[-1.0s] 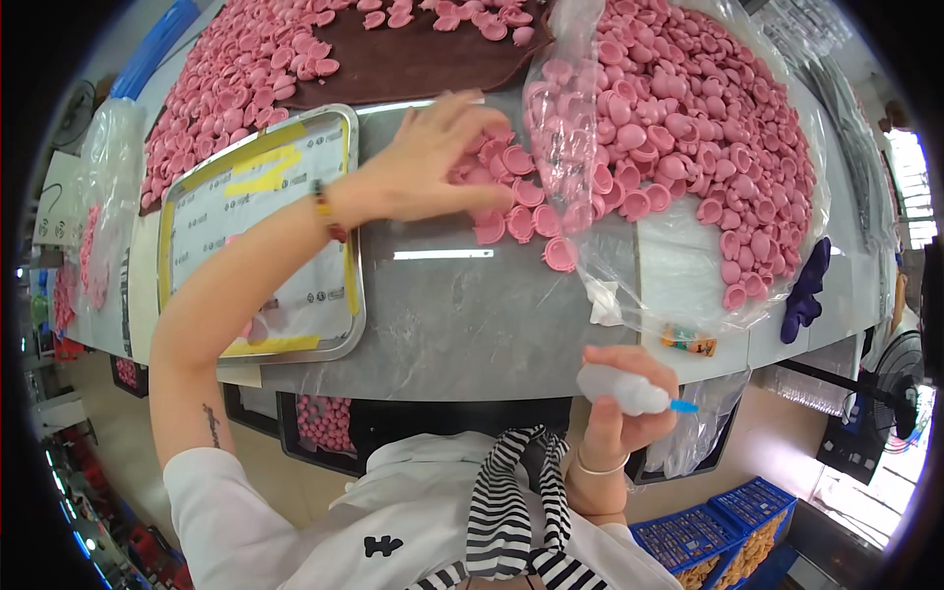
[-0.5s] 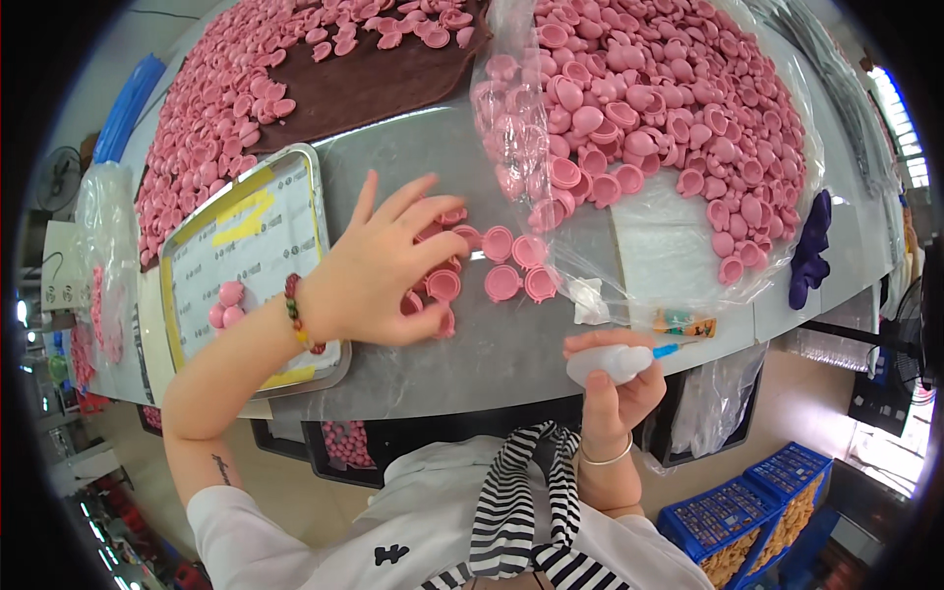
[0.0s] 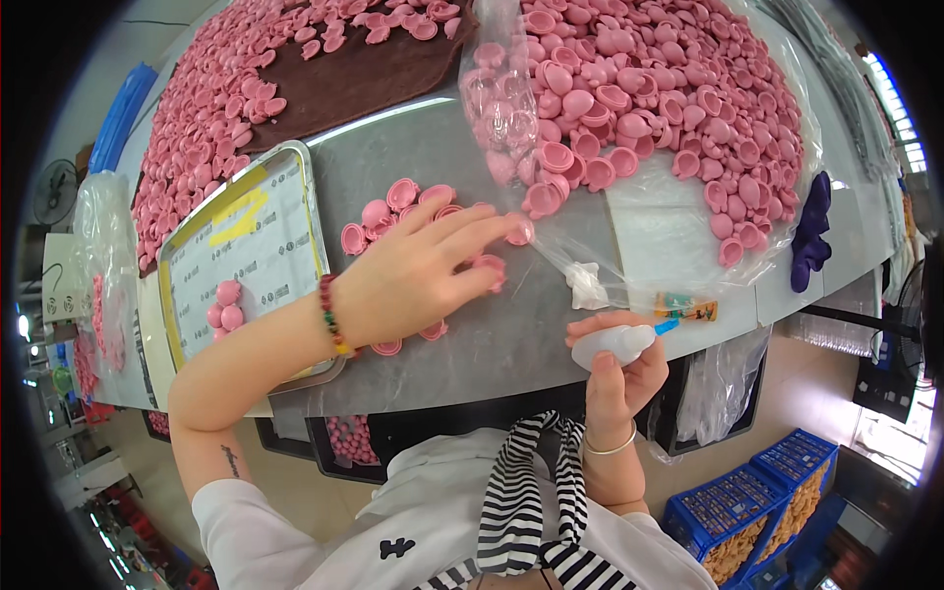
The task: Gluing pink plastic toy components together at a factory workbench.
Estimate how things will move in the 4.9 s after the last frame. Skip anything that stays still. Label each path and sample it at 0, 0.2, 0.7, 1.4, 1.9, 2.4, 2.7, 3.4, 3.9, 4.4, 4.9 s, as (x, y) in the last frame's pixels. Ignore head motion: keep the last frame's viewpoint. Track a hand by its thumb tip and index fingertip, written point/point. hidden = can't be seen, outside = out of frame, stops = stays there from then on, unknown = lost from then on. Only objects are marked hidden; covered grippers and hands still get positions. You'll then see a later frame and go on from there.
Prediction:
glue bottle with blue nozzle: (617, 345) (623, 352) (484, 307) (543, 406) (531, 412) (530, 403) (624, 389) (676, 328) (699, 297) stops
pink rimmed half-shell: (488, 271) (415, 359) (435, 407) (483, 383) (485, 382) (480, 383) (479, 373) (484, 381) (446, 381) (470, 376) (483, 389)
pink domed half-shell: hidden hidden hidden hidden hidden hidden hidden hidden (502, 354) (513, 371) (492, 384)
left hand: (476, 290)/(487, 276) (427, 381)/(395, 362) (446, 449)/(450, 405) (461, 413)/(460, 352) (462, 409)/(455, 357) (469, 413)/(459, 361) (469, 395)/(456, 355) (469, 415)/(457, 362) (421, 411)/(418, 350) (453, 400)/(446, 350) (475, 409)/(472, 366)
right hand: (603, 351)/(605, 318) (596, 362)/(602, 330) (478, 318)/(496, 275) (579, 480)/(571, 381) (543, 491)/(535, 389) (542, 481)/(537, 375) (654, 442)/(668, 359) (685, 260)/(713, 239) (507, 353)/(499, 333) (507, 390)/(502, 349) (488, 401)/(487, 373)

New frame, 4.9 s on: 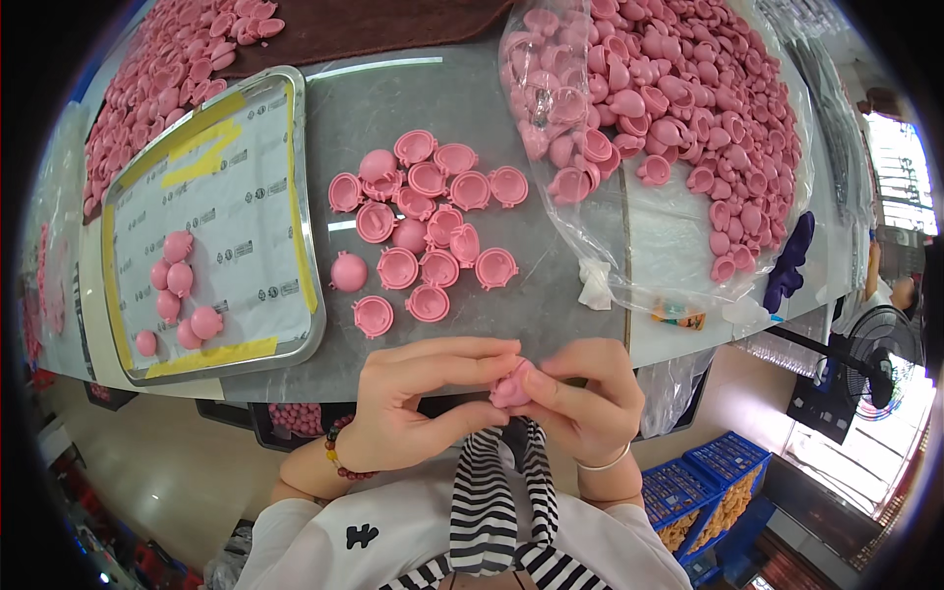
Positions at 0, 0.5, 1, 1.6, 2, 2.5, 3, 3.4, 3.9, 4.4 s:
glue bottle with blue nozzle: (742, 311) (742, 311) (748, 317) (733, 359) (721, 365) (644, 417) (671, 406) (653, 452) (648, 441) (641, 436)
pink rimmed half-shell: (507, 388) (497, 386) (464, 385) (434, 460) (199, 287) stops
pink domed half-shell: (518, 382) (502, 383) (464, 385) (434, 460) (199, 287) stops
pink rimmed half-shell: (373, 314) (373, 314) (373, 314) (373, 314) (373, 314) (514, 397) (520, 387) (512, 379) (515, 386) (501, 375)
left hand: (503, 414)/(510, 363) (502, 424)/(515, 353) (433, 429)/(471, 356) (448, 488)/(440, 435) (323, 337)/(304, 308) (512, 432)/(499, 408) (519, 430)/(533, 356) (508, 418)/(513, 346) (517, 440)/(509, 355) (507, 403)/(515, 360)
right hand: (515, 403)/(531, 374) (512, 399)/(523, 393) (753, 320)/(779, 332) (740, 349)/(747, 335) (719, 358)/(726, 327) (662, 443)/(642, 349) (654, 452)/(662, 365) (627, 532)/(620, 412) (644, 523)/(622, 393) (638, 516)/(620, 393)

